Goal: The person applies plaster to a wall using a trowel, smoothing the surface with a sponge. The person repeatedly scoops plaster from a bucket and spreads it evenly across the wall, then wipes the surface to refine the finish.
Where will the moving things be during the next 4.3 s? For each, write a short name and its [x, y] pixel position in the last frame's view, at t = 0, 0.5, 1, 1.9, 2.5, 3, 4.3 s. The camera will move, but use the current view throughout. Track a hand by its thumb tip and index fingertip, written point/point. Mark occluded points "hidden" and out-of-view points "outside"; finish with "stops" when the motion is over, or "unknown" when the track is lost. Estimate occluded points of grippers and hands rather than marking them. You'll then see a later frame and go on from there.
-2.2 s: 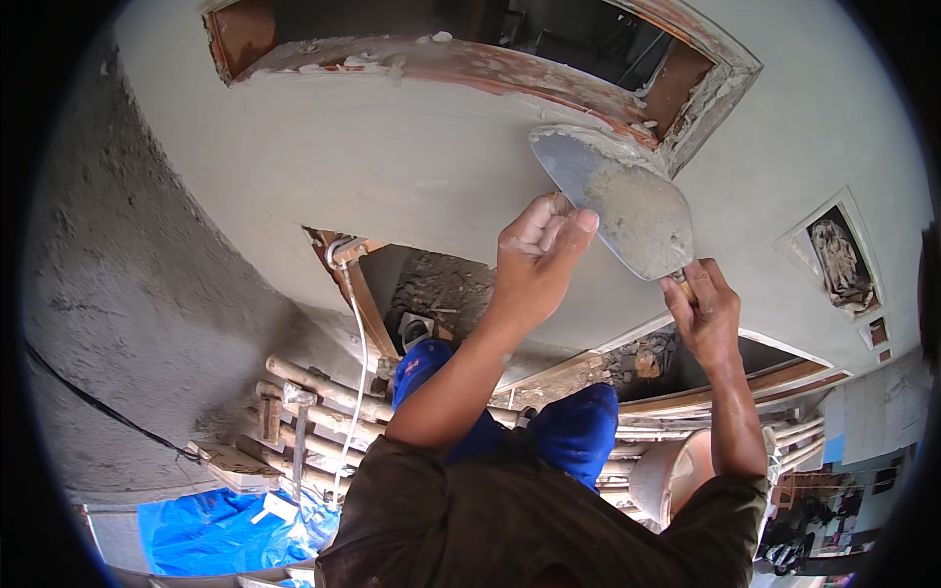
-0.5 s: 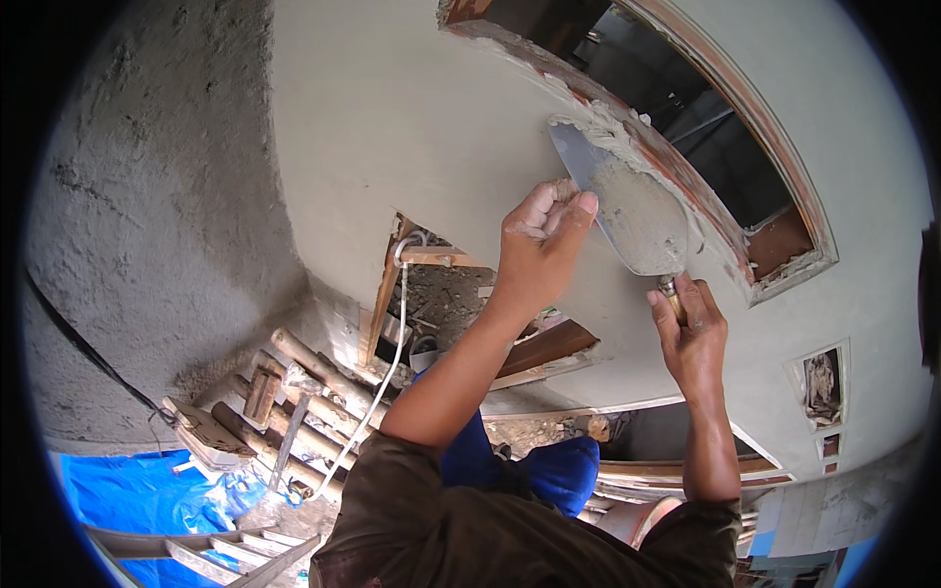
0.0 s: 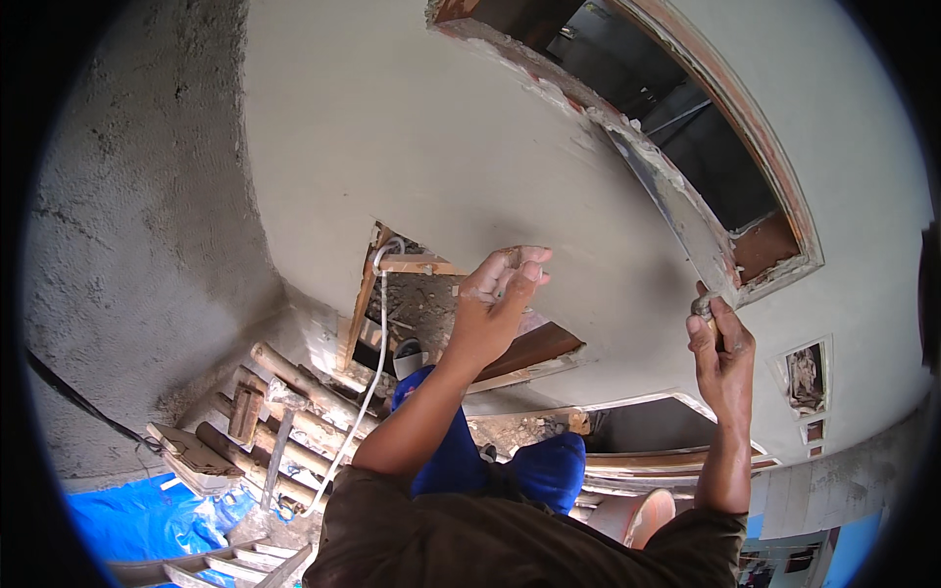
metal trowel with wooden handle: [673, 220] [645, 198] [559, 91] [748, 549] [681, 548] [672, 568] [664, 456]
left hand: [534, 267]/[539, 254] [438, 318]/[452, 316] [406, 365]/[415, 364] [514, 385]/[505, 382] [529, 403]/[516, 400] [548, 412]/[538, 410] [516, 404]/[509, 402]
right hand: [693, 318]/[702, 305] [673, 288]/[687, 272] [610, 196]/[634, 167] [711, 564]/[708, 569] [670, 570]/[663, 576] [669, 583]/outside [642, 491]/[631, 483]

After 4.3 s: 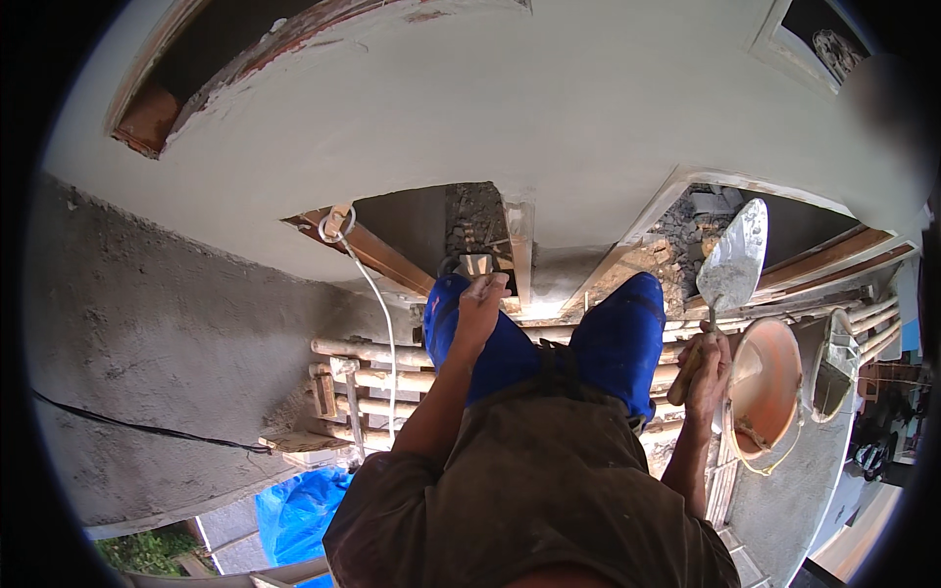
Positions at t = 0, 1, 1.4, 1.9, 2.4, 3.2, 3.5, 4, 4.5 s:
metal trowel with wooden handle: [731, 272] [408, 228] [317, 235] [307, 221] [316, 217] [359, 220] [342, 213] [397, 210] [387, 210]
left hand: [501, 276]/[507, 276] [374, 288]/[392, 274] [296, 274]/[310, 258] [289, 239]/[295, 231] [294, 238]/[301, 229] [342, 239]/[347, 232] [322, 232]/[328, 223] [381, 229]/[383, 220] [367, 231]/[368, 224]
right hand: [712, 334]/[700, 323] [466, 268]/[474, 245] [370, 251]/[369, 225] [357, 236]/[358, 209] [369, 235]/[372, 208] [418, 238]/[420, 210] [404, 232]/[407, 204] [460, 231]/[462, 203] [450, 235]/[450, 206]

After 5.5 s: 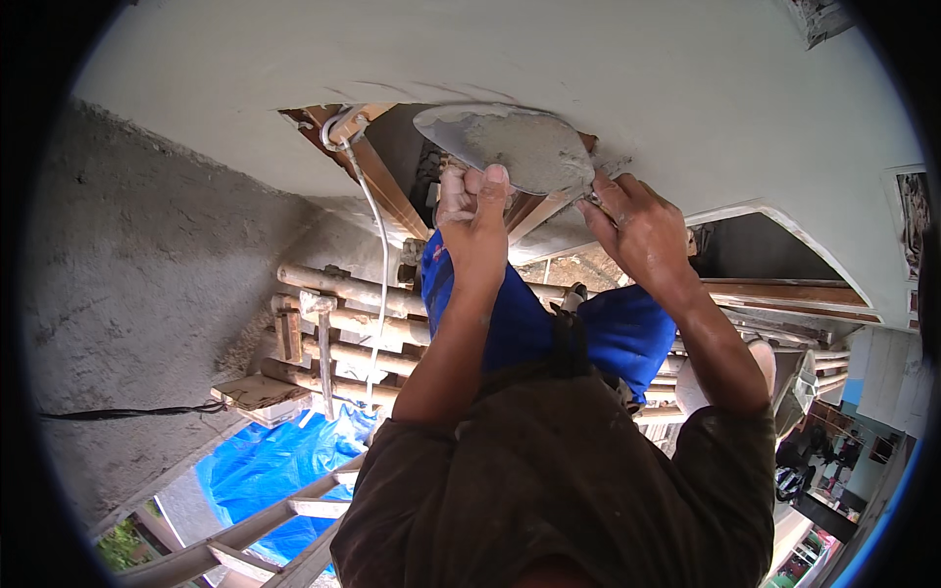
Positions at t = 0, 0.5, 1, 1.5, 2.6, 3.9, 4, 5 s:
metal trowel with wooden handle: [518, 147] [515, 137] [566, 161] [562, 151] [593, 164] [583, 176] [582, 175] [769, 270]
left hand: [496, 169]/[484, 154] [494, 159]/[479, 141] [556, 181]/[541, 172] [547, 173]/[526, 153] [590, 185]/[565, 162] [590, 204]/[570, 172] [589, 203]/[570, 171] [473, 203]/[460, 186]
right hand: [587, 207]/[596, 177] [586, 194]/[596, 161] [626, 222]/[633, 190] [623, 210]/[632, 177] [645, 219]/[653, 186] [611, 227]/[618, 204] [609, 227]/[616, 204] [725, 313]/[721, 293]

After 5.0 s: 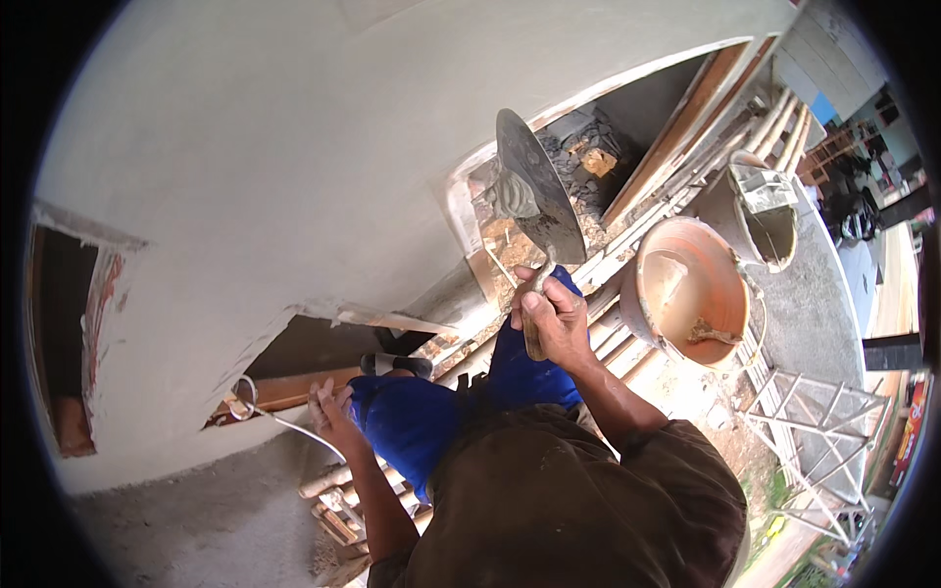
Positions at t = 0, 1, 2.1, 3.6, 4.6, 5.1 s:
metal trowel with wooden handle: [538, 198] [763, 334] [765, 246] [723, 266] [394, 328] [382, 316]
left hand: [318, 399]/[313, 387] [318, 376]/[303, 371] [321, 406]/[307, 404] [328, 435]/[324, 430] [403, 337]/[357, 308] [392, 327]/[351, 299]
right hand: [525, 299]/[515, 278] [751, 363]/[753, 368] [757, 282]/[762, 287] [757, 295]/[763, 309] [434, 398]/[435, 380] [424, 389]/[428, 372]

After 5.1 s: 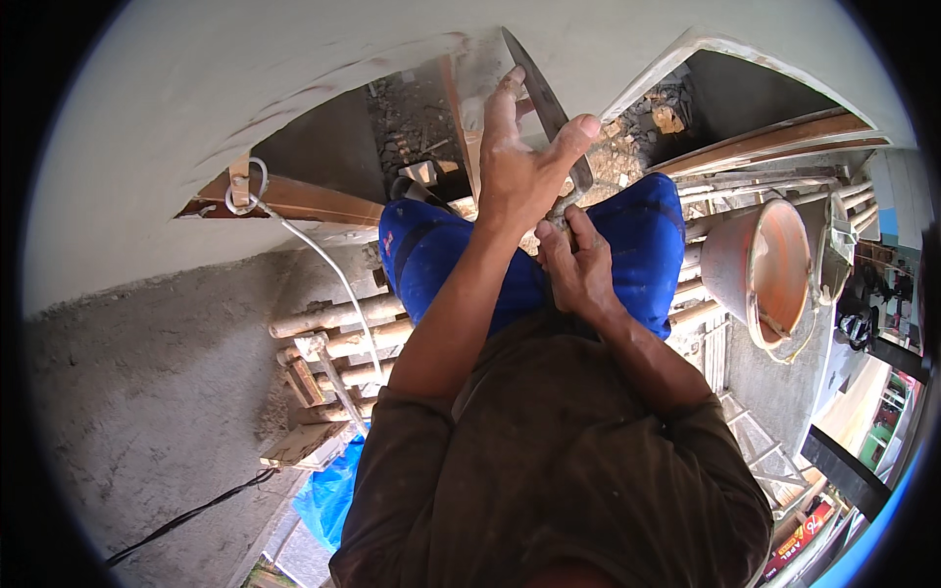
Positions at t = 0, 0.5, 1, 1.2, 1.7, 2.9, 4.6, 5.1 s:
metal trowel with wooden handle: [548, 115] [533, 141] [547, 115] [544, 115] [545, 118] [542, 130] [718, 252] [541, 199]
left hand: [598, 125]/[516, 78] [571, 141]/[510, 99] [592, 127]/[519, 77] [582, 127]/[514, 82] [588, 133]/[520, 84] [573, 136]/[517, 97] [541, 173]/[537, 168] [528, 161]/[507, 162]
right hand: [541, 226]/[542, 209] [532, 239]/[536, 224] [536, 226]/[539, 209] [533, 227]/[536, 209] [535, 232]/[539, 215] [534, 231]/[538, 216] [693, 324]/[696, 313] [542, 262]/[542, 264]

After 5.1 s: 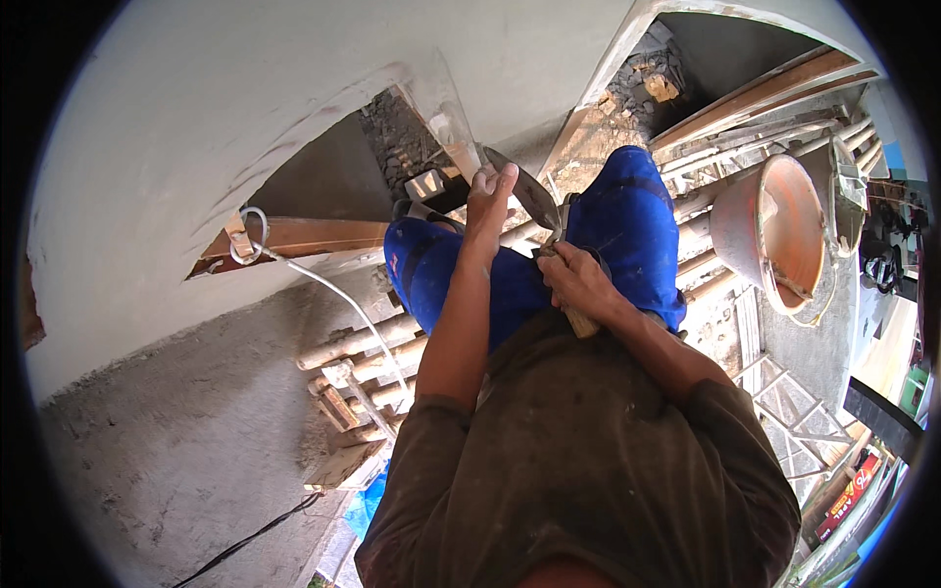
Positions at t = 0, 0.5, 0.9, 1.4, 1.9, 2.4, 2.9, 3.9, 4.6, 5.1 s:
metal trowel with wooden handle: [532, 198] [515, 191] [515, 189] [515, 186] [519, 182] [520, 177] [524, 167] [530, 150] [535, 141] [538, 151]
left hand: [511, 163]/[495, 166] [511, 158]/[485, 159] [511, 156]/[487, 157] [511, 153]/[489, 155] [512, 147]/[485, 150] [514, 137]/[478, 139] [516, 121]/[474, 125] [523, 91]/[456, 92] [529, 71]/[454, 72] [525, 96]/[461, 84]
right hand: [542, 263]/[545, 263] [517, 252]/[527, 262] [515, 249]/[528, 260] [516, 248]/[530, 264] [519, 253]/[531, 266] [524, 256]/[536, 272] [529, 257]/[538, 274] [535, 267]/[544, 277] [539, 271]/[543, 267] [548, 284]/[554, 257]

